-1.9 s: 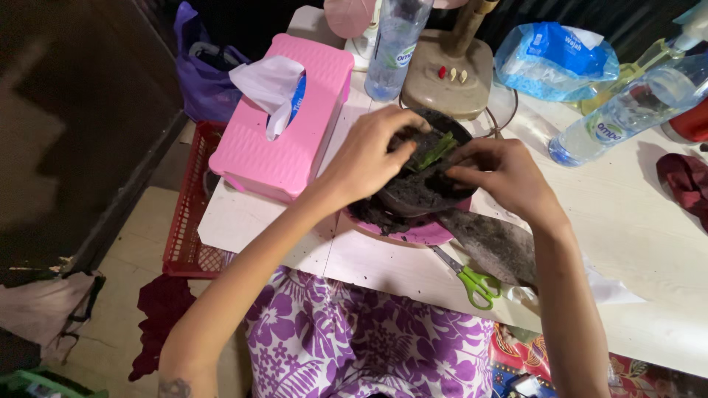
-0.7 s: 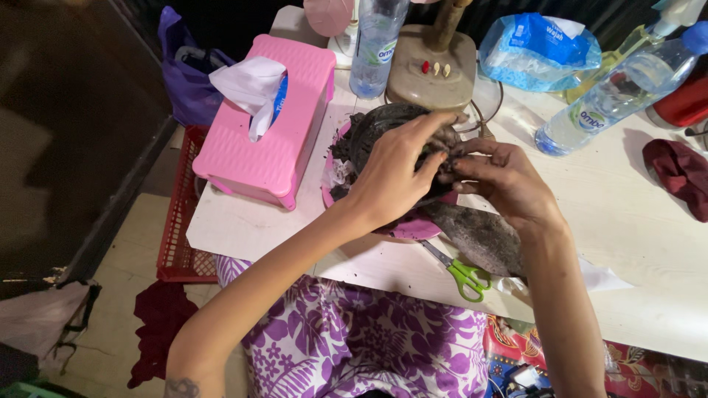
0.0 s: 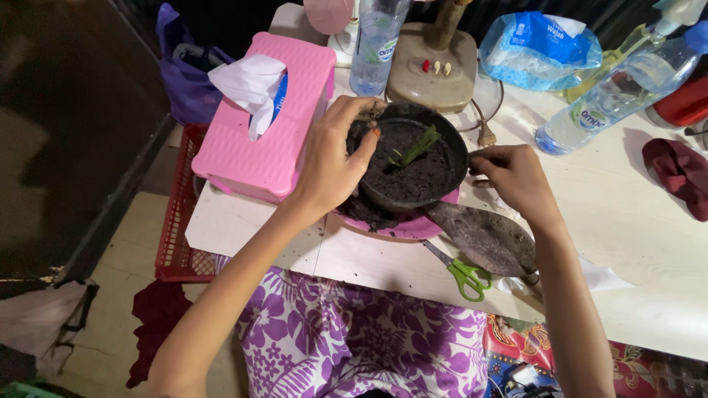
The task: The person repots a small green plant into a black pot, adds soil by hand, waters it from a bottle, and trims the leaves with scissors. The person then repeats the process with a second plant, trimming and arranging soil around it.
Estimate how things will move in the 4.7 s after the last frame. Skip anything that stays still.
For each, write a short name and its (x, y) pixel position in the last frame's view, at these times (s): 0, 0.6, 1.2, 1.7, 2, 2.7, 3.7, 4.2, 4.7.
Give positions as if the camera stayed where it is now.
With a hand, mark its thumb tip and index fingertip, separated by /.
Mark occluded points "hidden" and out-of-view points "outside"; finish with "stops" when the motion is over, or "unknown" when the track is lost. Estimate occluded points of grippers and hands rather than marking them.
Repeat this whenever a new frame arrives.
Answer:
left hand: (376, 132)/(377, 104) (367, 135)/(371, 115) (361, 172)/(354, 170) (367, 165)/(382, 134) (355, 159)/(355, 151) (355, 156)/(356, 154) (361, 150)/(364, 147) (361, 151)/(371, 148) (364, 163)/(386, 140)
right hand: (476, 162)/(469, 158) (491, 150)/(488, 143) (430, 188)/(442, 178) (438, 182)/(449, 169) (445, 163)/(447, 157) (424, 173)/(436, 139) (496, 153)/(486, 141) (489, 154)/(482, 143) (436, 186)/(444, 161)

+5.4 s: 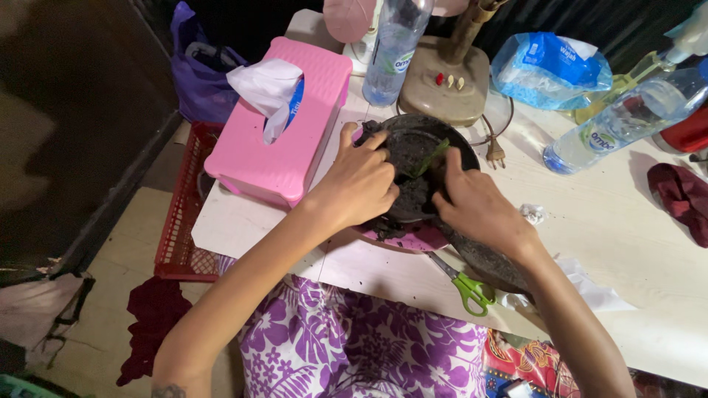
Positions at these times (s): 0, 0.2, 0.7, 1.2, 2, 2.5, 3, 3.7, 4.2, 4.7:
left hand: (390, 187)/(373, 184) (385, 183)/(381, 181) (375, 157)/(384, 158) (375, 159)/(388, 154) (406, 241)/(405, 231) (385, 231)/(382, 218) (382, 244)/(380, 232) (382, 256)/(380, 248) (381, 265)/(382, 257) (375, 257)/(374, 250)
right hand: (437, 195)/(455, 162) (437, 188)/(451, 153) (431, 186)/(448, 149) (431, 191)/(447, 147) (489, 203)/(482, 194) (478, 215)/(473, 199) (476, 197)/(474, 189) (480, 196)/(475, 187) (467, 195)/(476, 191) (489, 171)/(484, 160)

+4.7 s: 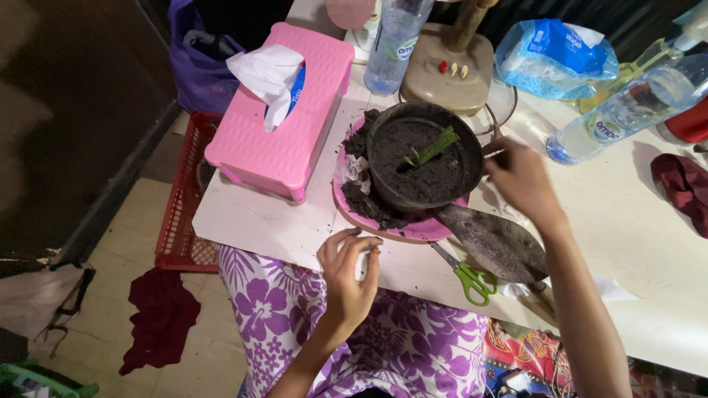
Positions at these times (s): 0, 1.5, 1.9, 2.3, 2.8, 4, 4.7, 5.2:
white tissue: (608, 289) (608, 289) (608, 289) (608, 289) (608, 289) (425, 298) (376, 280) (399, 243)
left hand: (376, 248)/(375, 242) (383, 184)/(381, 168) (300, 267)/(351, 223) (272, 265)/(347, 227) (248, 275)/(324, 234) (392, 285)/(398, 263) (362, 266)/(361, 241) (384, 240)/(387, 218)
right hand: (491, 162)/(486, 151) (445, 197)/(448, 165) (559, 214)/(554, 170) (512, 169)/(522, 134) (457, 217)/(481, 171) (409, 332)/(416, 305) (378, 279)/(375, 259) (462, 277)/(425, 237)

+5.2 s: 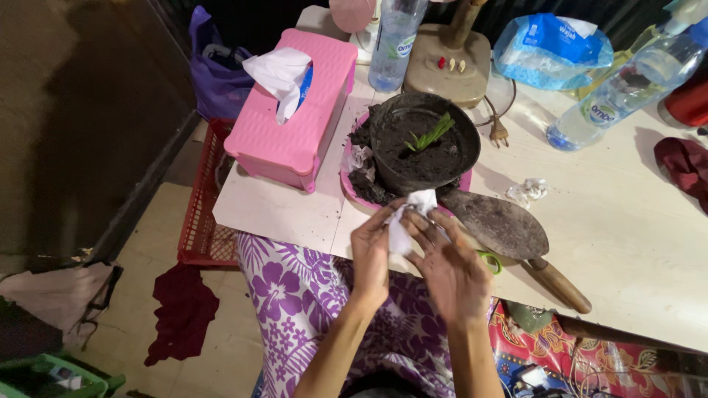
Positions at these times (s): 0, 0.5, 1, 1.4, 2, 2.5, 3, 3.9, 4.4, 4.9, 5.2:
white tissue: (407, 219) (400, 220) (409, 226) (398, 218) (385, 231) (419, 199) (421, 194) stops
clear water bottle with blue cap: (622, 92) (622, 92) (622, 92) (622, 92) (622, 92) (622, 92) (622, 92) (622, 92) (622, 92) (621, 73) (595, 114)
left hand: (393, 220)/(396, 200) (396, 221)/(395, 204) (403, 228)/(403, 217) (394, 233)/(394, 212) (380, 235)/(379, 228) (379, 230)/(388, 225) (331, 222)/(383, 200) (424, 181)/(389, 119) (405, 210)/(366, 143) (398, 189)/(356, 129) (400, 189)/(357, 127)
right hand: (467, 246)/(432, 214) (462, 228)/(418, 212) (438, 239)/(435, 206) (404, 237)/(404, 212) (398, 248)/(400, 233) (427, 221)/(424, 205) (411, 248)/(414, 218) (462, 229)/(480, 205) (595, 84)/outside (593, 67)/(646, 42) (568, 139)/(598, 68)

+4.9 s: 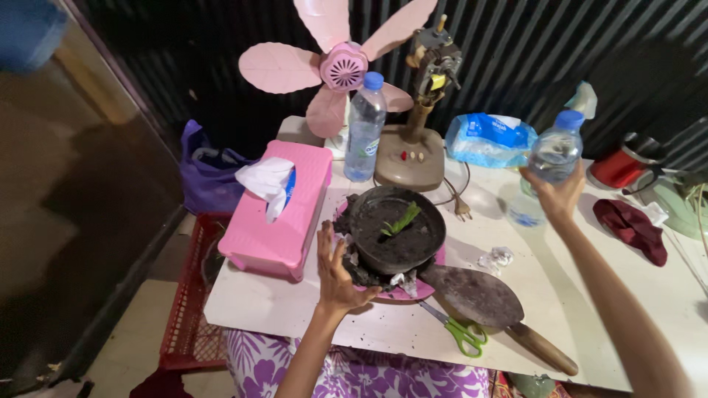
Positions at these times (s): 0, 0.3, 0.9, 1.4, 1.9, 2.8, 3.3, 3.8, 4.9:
clear water bottle with blue cap: (548, 169) (536, 204) (543, 208) (556, 216) (553, 220) (570, 229) (554, 236) (566, 231) (552, 187)
right hand: (523, 170)/(556, 149) (516, 229)/(524, 173) (522, 230)/(507, 192) (528, 238)/(520, 194) (517, 248)/(509, 196) (541, 246)/(535, 209) (520, 253)/(519, 219) (533, 243)/(526, 211) (526, 179)/(565, 173)

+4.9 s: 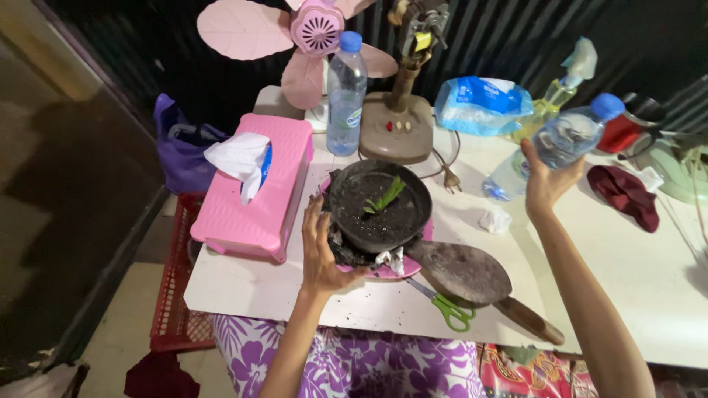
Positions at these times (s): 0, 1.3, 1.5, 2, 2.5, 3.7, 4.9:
black pot with small green plant: (379, 207) (379, 207) (379, 207) (383, 208) (385, 223) stops
left hand: (370, 269)/(324, 212) (353, 235)/(351, 211) (357, 223)/(346, 195) (357, 224)/(326, 189) (360, 251)/(329, 204) (357, 258)/(329, 212) (357, 259)/(330, 214)
right hand: (524, 142)/(565, 134) (462, 247)/(482, 226) (432, 245)/(451, 228) (419, 211)/(441, 188) (420, 239)/(418, 218) (412, 242)/(440, 219) (451, 235)/(451, 218)

